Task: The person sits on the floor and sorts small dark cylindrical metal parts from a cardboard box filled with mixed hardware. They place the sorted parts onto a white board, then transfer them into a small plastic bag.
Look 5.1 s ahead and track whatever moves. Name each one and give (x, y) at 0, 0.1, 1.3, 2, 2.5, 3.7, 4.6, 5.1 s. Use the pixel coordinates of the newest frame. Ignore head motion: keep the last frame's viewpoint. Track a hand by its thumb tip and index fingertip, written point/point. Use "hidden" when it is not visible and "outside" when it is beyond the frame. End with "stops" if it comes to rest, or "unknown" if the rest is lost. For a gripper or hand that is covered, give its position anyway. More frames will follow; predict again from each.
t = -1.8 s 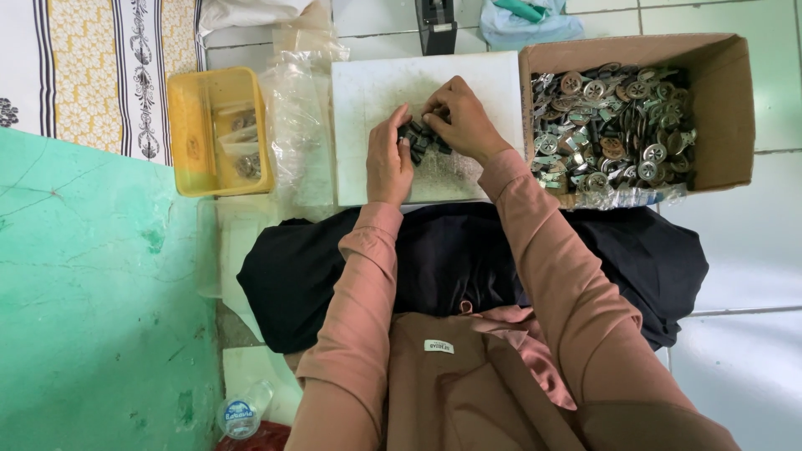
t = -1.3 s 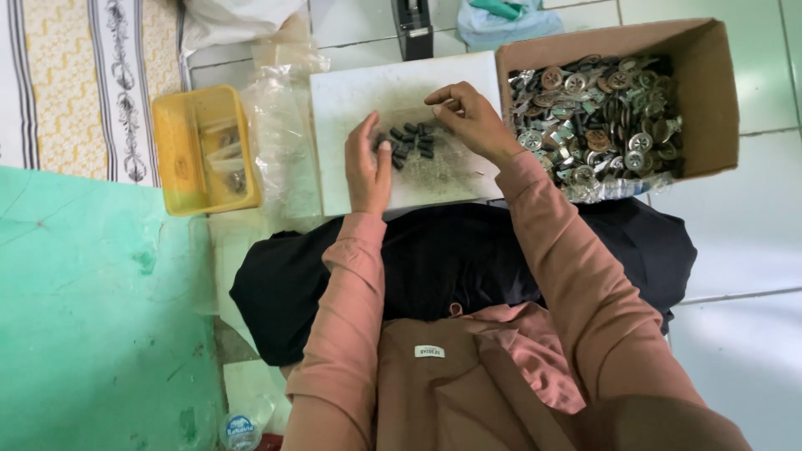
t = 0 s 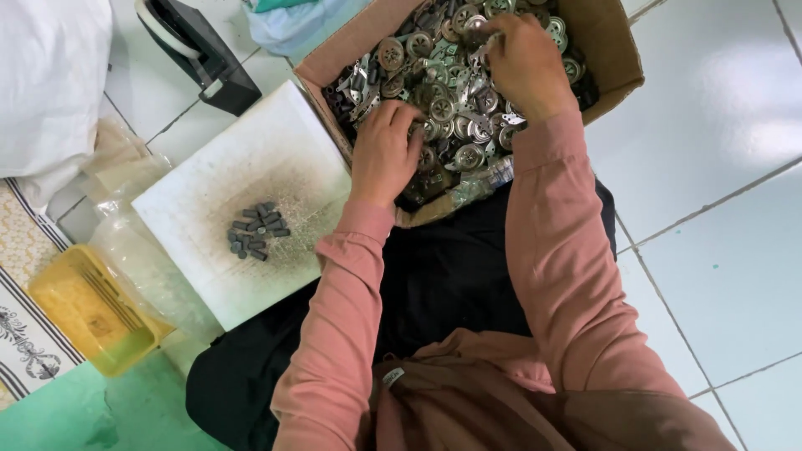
left hand: (419, 130)/(418, 120) (424, 129)/(423, 109) (446, 160)/(433, 129) (438, 139)/(427, 110) (439, 139)/(428, 101) (281, 293)/(261, 280) (284, 283)/(257, 270) (284, 285)/(249, 267)
right hand: (500, 43)/(483, 31) (501, 62)/(505, 44) (468, 150)/(464, 132) (445, 94)/(424, 83) (440, 93)/(429, 77) (275, 265)/(252, 256) (261, 265)/(250, 261) (267, 247)/(254, 237)

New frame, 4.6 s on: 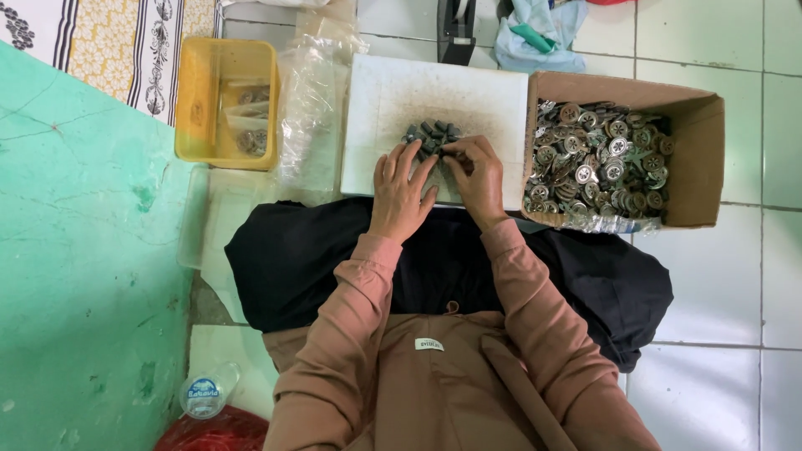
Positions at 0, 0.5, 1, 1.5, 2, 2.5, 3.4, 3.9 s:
left hand: (434, 184)/(435, 158) (439, 183)/(442, 149) (540, 187)/(549, 155) (548, 189)/(578, 172) (574, 172)/(588, 158) stops
right hand: (444, 156)/(444, 147) (458, 148)/(459, 134) (615, 162)/(615, 147) (599, 182)/(603, 167) (586, 179)/(581, 174) (592, 191)/(585, 180) (568, 175)/(587, 180) (580, 176)/(580, 178)

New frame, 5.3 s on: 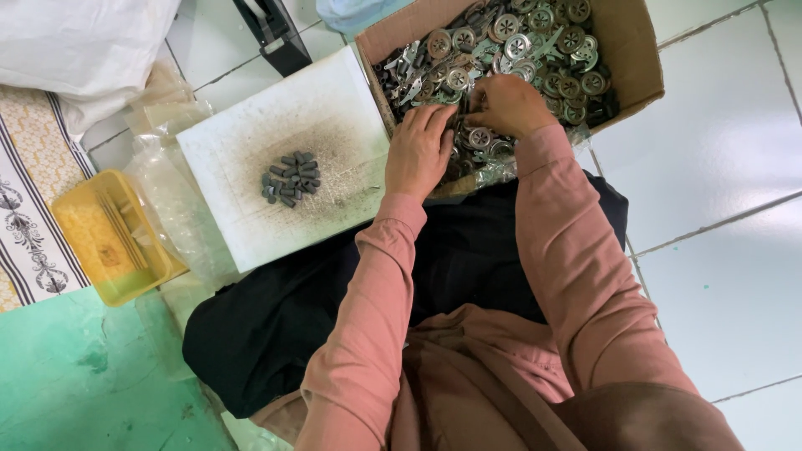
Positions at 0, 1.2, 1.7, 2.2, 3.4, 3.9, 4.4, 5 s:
bunch of small dark cylindrical parts: (291, 178) (291, 178) (291, 178) (291, 178) (280, 187) (276, 190) stops
left hand: (449, 130)/(453, 106) (453, 130)/(454, 117) (432, 151)/(438, 139) (240, 199)/(237, 191) (256, 198)/(255, 189) (254, 198)/(250, 188) (254, 199)/(250, 190) (174, 262)/(155, 245)
right hand: (466, 121)/(475, 115) (463, 103)/(460, 100) (454, 99)/(450, 83) (290, 195)/(281, 188) (270, 195)/(259, 189) (272, 193)/(258, 185) (269, 194)/(258, 181) (218, 175)/(212, 149)

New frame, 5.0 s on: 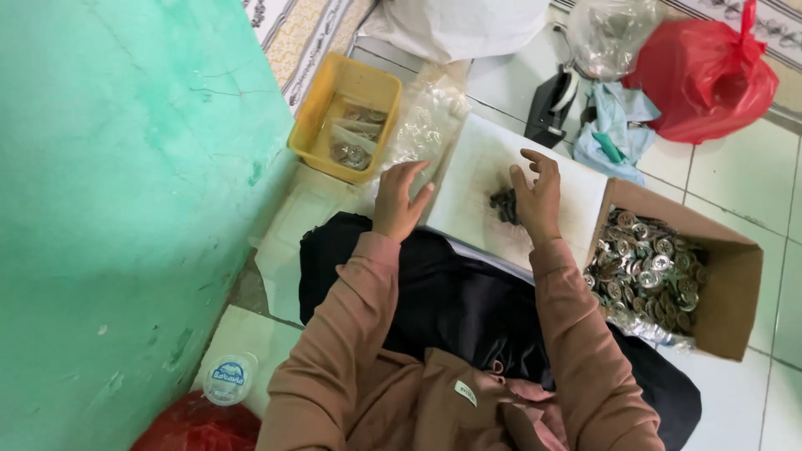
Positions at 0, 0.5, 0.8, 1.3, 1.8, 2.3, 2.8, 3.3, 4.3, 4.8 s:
small clear plastic bag: hidden hidden hidden (429, 139) (419, 180) (467, 285) (536, 297) (555, 310) (584, 310) (564, 281)
bunch of small dark cylindrical parts: (505, 204) (505, 204) (505, 204) (505, 204) (505, 204) (505, 204) (505, 204) (505, 204) (513, 203) (489, 201)
left hand: (433, 183)/(429, 161) (416, 163)/(420, 146) (420, 162)/(426, 146) (419, 169)/(423, 155) (362, 177)/(405, 180) (480, 250)/(476, 209) (542, 284)/(543, 239) (570, 291)/(580, 299) (579, 312)/(582, 320) (548, 263)/(562, 273)
right hand: (514, 168)/(524, 153) (440, 119)/(446, 96) (440, 120)/(445, 95) (443, 116)/(442, 112) (442, 180)/(446, 167) (514, 293)/(527, 264) (581, 290)/(589, 288) (587, 310)/(594, 299) (561, 221)/(575, 199) (506, 214)/(524, 198)

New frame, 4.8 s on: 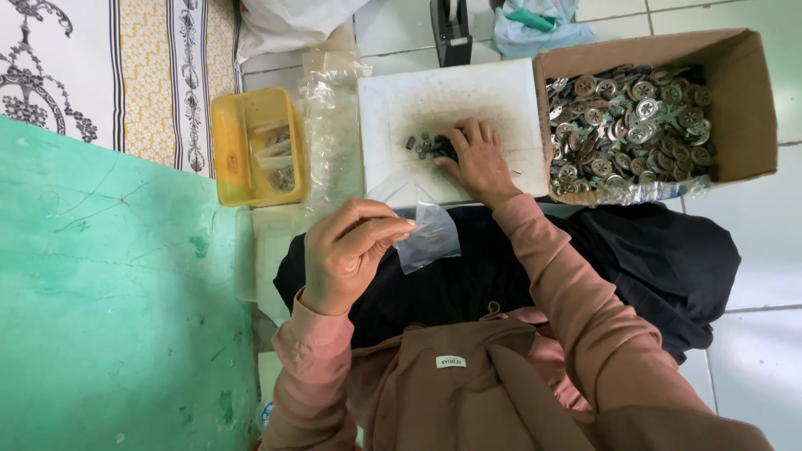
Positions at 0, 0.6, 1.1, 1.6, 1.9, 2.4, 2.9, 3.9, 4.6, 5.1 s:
small clear plastic bag: (424, 229) (421, 239) (417, 239) (409, 235) (430, 239) (444, 242) (446, 256) (448, 235) (433, 212) (379, 226)
bunch of small dark cylindrical parts: (436, 147) (461, 136) (490, 114) (472, 99) (486, 120) (484, 122) (478, 175) (466, 127) (441, 223) (394, 241)
left hand: (401, 220)/(416, 224) (384, 240)/(397, 241) (401, 230)/(410, 232) (387, 227)/(400, 228) (413, 230)/(428, 231) (422, 236)/(435, 237) (446, 230)/(456, 236) (452, 200)/(458, 214) (433, 205)/(441, 216) (353, 246)/(380, 249)
right hand: (433, 159)/(443, 134) (453, 126)/(462, 128) (490, 81)/(482, 101) (455, 95)/(460, 92) (472, 108)/(475, 111) (468, 123)/(471, 121) (445, 210)/(442, 199) (463, 75)/(450, 129) (462, 87)/(421, 125) (394, 145)/(382, 141)

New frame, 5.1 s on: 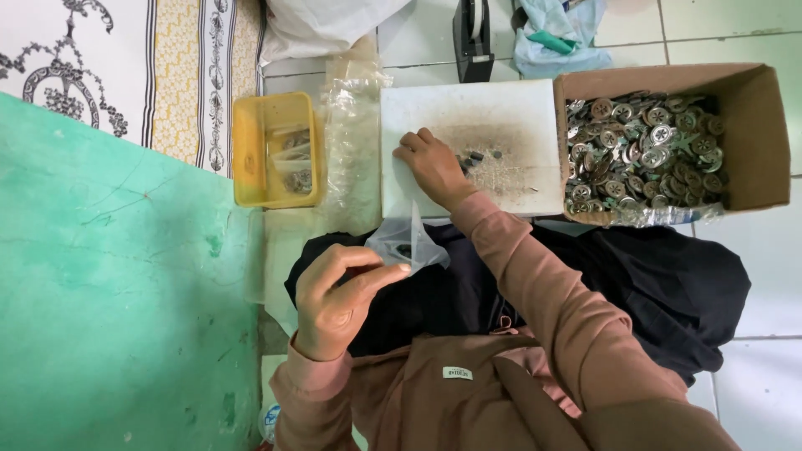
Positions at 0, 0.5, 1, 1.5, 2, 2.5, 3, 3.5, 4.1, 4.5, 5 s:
small clear plastic bag: (409, 241) (442, 211) (461, 166) (454, 158) (448, 156) (441, 157) (438, 187) (435, 189) (427, 165) (440, 164) (474, 162)
bunch of small dark cylindrical parts: (411, 253) (444, 242) (456, 184) (452, 189) (447, 190) (440, 198) (435, 203) (430, 205) (434, 195) (446, 189) (472, 192)
left hand: (381, 259)/(409, 263) (421, 214)/(442, 215) (451, 146)/(467, 152) (448, 153)/(464, 157) (443, 158)/(459, 162) (440, 160)/(456, 163) (440, 165)/(459, 162) (433, 168)/(449, 167) (407, 174)/(430, 175) (414, 170)/(432, 169) (463, 138)/(488, 138)
right hand: (411, 156)/(400, 152) (444, 178)/(445, 152) (471, 173)/(466, 158) (477, 167)/(471, 150) (480, 156)/(472, 151) (476, 161)/(474, 151) (443, 144)/(430, 136) (424, 146)/(411, 136) (456, 177)/(473, 136) (452, 175)/(438, 167) (497, 152)/(491, 163)

